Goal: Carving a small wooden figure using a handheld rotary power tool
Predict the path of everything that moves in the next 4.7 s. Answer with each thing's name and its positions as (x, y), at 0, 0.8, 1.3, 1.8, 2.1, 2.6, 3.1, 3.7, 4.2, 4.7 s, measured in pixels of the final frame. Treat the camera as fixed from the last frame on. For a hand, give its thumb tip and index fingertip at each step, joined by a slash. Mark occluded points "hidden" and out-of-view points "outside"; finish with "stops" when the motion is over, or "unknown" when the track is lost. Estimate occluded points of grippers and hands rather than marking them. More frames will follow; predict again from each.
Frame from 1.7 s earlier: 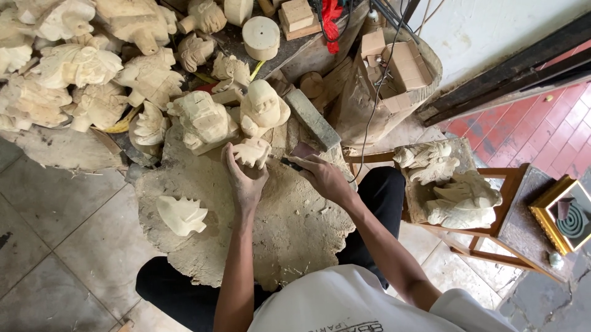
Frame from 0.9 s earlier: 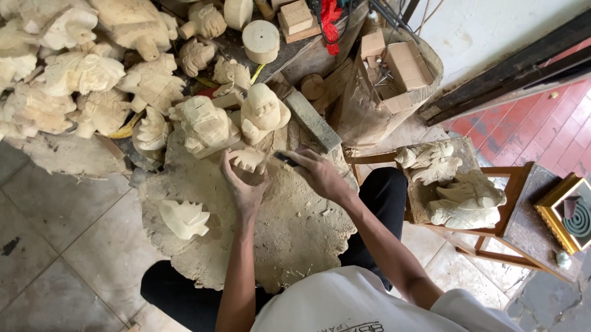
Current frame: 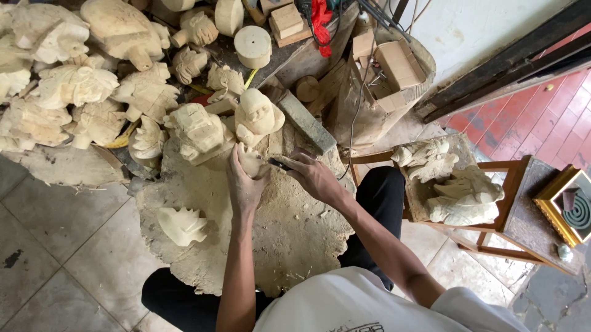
corded rotary carving tool: (294, 170) (288, 172) (287, 176) (286, 179) (287, 177) (288, 175) stops
left hand: (272, 170)/(238, 144) (271, 172)/(238, 150) (269, 176)/(227, 150) (270, 179)/(225, 153) (272, 177)/(230, 152) (270, 178)/(241, 157) (268, 177)/(239, 159) stops
right hand: (286, 175)/(281, 165) (277, 181)/(270, 177) (274, 182)/(268, 177) (271, 185)/(269, 180) (278, 184)/(275, 180) (282, 184)/(277, 180) (281, 177)/(277, 172) (281, 180)/(277, 176) (289, 176)/(281, 165) (287, 179)/(280, 169)

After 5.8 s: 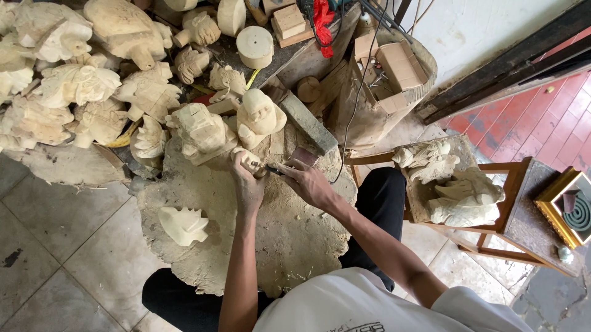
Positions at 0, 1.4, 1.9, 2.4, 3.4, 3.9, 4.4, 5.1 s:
corded rotary carving tool: (291, 174) (293, 156) stops
right hand: (284, 180)/(278, 173) (283, 166)/(276, 165) (282, 167)/(277, 165) (280, 167)/(279, 165) (279, 163)/(270, 161) (277, 163)/(268, 160) (282, 162)/(271, 157) (280, 167)/(273, 162)

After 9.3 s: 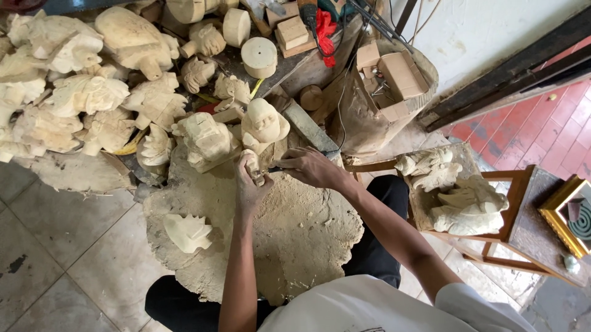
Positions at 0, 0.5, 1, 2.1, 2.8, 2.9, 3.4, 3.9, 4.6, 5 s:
right hand: (285, 173)/(277, 169) (280, 169)/(268, 166) (286, 170)/(275, 164) (283, 170)/(271, 166) (287, 166)/(278, 160) (289, 164)/(281, 156) (284, 170)/(279, 165) stops

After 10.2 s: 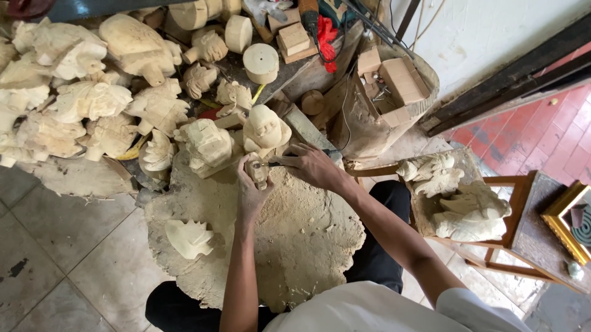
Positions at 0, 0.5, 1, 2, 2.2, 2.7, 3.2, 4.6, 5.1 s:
corded rotary carving tool: (296, 161) (297, 163) (296, 162) (296, 160) (299, 162) (298, 166) (296, 165) (286, 152) (288, 150)
right hand: (285, 171)/(279, 165) (284, 172)/(277, 167) (284, 171)/(276, 167) (285, 170)/(273, 161) (285, 172)/(280, 168) (287, 172)/(282, 168) (285, 173)/(279, 168) (280, 158)/(269, 159) (279, 158)/(267, 157)

